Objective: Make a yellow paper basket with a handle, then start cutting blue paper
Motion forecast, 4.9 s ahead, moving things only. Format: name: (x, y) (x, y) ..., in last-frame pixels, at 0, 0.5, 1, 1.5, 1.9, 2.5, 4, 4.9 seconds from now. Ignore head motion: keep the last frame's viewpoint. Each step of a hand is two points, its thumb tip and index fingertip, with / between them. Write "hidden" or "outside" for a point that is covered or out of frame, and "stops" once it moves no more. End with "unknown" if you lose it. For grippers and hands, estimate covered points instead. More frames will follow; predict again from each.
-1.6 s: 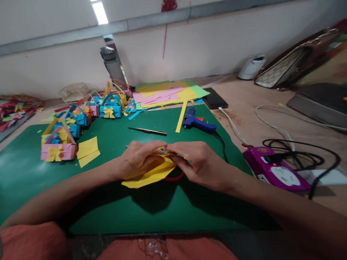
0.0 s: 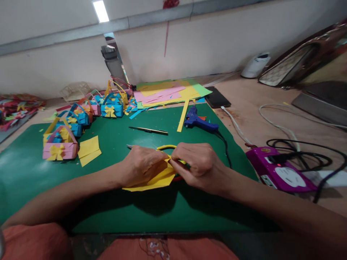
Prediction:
left hand: (163, 159)/(165, 162) (163, 157)/(165, 161) (164, 161)/(165, 161) (162, 161)/(164, 163) (164, 159)/(168, 157) (163, 157)/(168, 157) (161, 158)/(165, 162) (163, 157)/(169, 156)
right hand: (173, 159)/(175, 165) (174, 156)/(171, 161) (175, 159)/(174, 162) (173, 159)/(175, 163) (175, 157)/(175, 161) (174, 154)/(176, 159) (175, 157)/(178, 165) (173, 153)/(169, 156)

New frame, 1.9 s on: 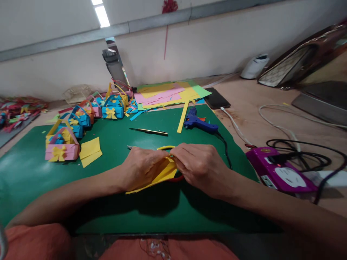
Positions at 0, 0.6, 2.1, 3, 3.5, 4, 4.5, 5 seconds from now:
left hand: (164, 159)/(168, 158) (163, 157)/(168, 157) (161, 159)/(165, 162) (163, 157)/(169, 157) (161, 157)/(169, 161) (164, 153)/(169, 158) (164, 151)/(168, 158) (166, 153)/(168, 157)
right hand: (175, 157)/(175, 162) (174, 154)/(176, 160) (175, 158)/(178, 165) (172, 154)/(169, 156) (174, 155)/(174, 162) (180, 155)/(179, 167) (180, 158)/(174, 165) (173, 156)/(170, 158)

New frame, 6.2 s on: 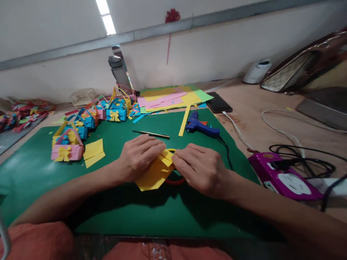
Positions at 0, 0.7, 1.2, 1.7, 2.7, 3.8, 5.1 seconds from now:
folded yellow paper basket body: (157, 171) (157, 172) (159, 175) (160, 175) (163, 171) (165, 173) (164, 177)
left hand: (159, 152)/(165, 149) (161, 154)/(165, 151) (162, 154)/(173, 156) (163, 157)/(166, 156) (165, 157)/(170, 154) (167, 159)/(171, 162) (168, 162)/(179, 166)
right hand: (177, 161)/(175, 163) (182, 155)/(174, 160) (178, 155)/(170, 157) (178, 157)/(173, 161) (175, 156)/(172, 159) (178, 158)/(175, 162) (179, 161)/(178, 167)

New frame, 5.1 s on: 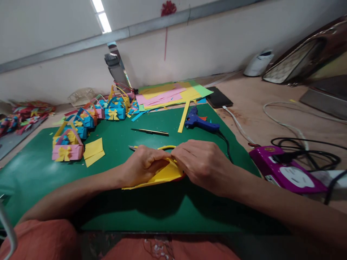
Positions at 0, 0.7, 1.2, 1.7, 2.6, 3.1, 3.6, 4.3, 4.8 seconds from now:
left hand: (166, 159)/(177, 162) (167, 154)/(172, 158) (162, 150)/(169, 155) (163, 152)/(169, 156) (170, 163)/(169, 164) (167, 161)/(167, 164) (166, 160)/(170, 163) (166, 160)/(170, 164) (167, 164)/(172, 169)

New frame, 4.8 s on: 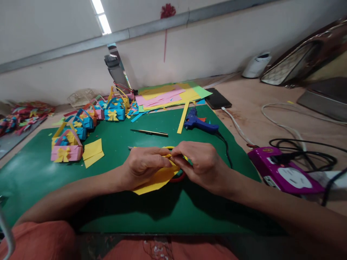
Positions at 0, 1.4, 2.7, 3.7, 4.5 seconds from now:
folded yellow paper basket body: (160, 176) (159, 173) (157, 176) (154, 150) (154, 157)
left hand: (166, 165)/(171, 170) (163, 152)/(164, 157) (163, 159)/(166, 159) (153, 129)/(154, 132) (148, 136)/(156, 133)
right hand: (174, 155)/(174, 160) (175, 156)/(167, 159) (176, 160)/(168, 160) (180, 168)/(173, 161) (180, 173)/(171, 165)

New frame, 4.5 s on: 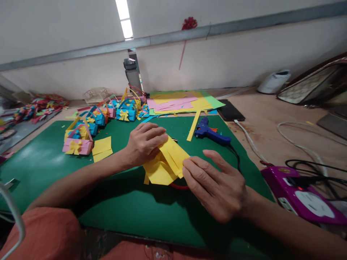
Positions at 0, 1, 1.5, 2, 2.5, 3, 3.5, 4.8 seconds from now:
folded yellow paper basket body: (165, 162) (168, 156) (168, 157) (173, 173) (169, 176) (169, 176) (166, 173) (168, 178)
left hand: (160, 140)/(168, 138) (166, 139)/(168, 130) (166, 142)/(166, 123) (176, 163)/(181, 165) (179, 165)/(181, 167) (177, 162)/(182, 166) (176, 159)/(182, 161) (179, 162)/(178, 161)
right hand: (193, 183)/(182, 173) (193, 188)/(184, 178) (193, 183)/(186, 176) (192, 165)/(189, 170) (190, 167)/(183, 168) (188, 164)/(185, 168) (188, 168)/(185, 168) (192, 164)/(184, 160)

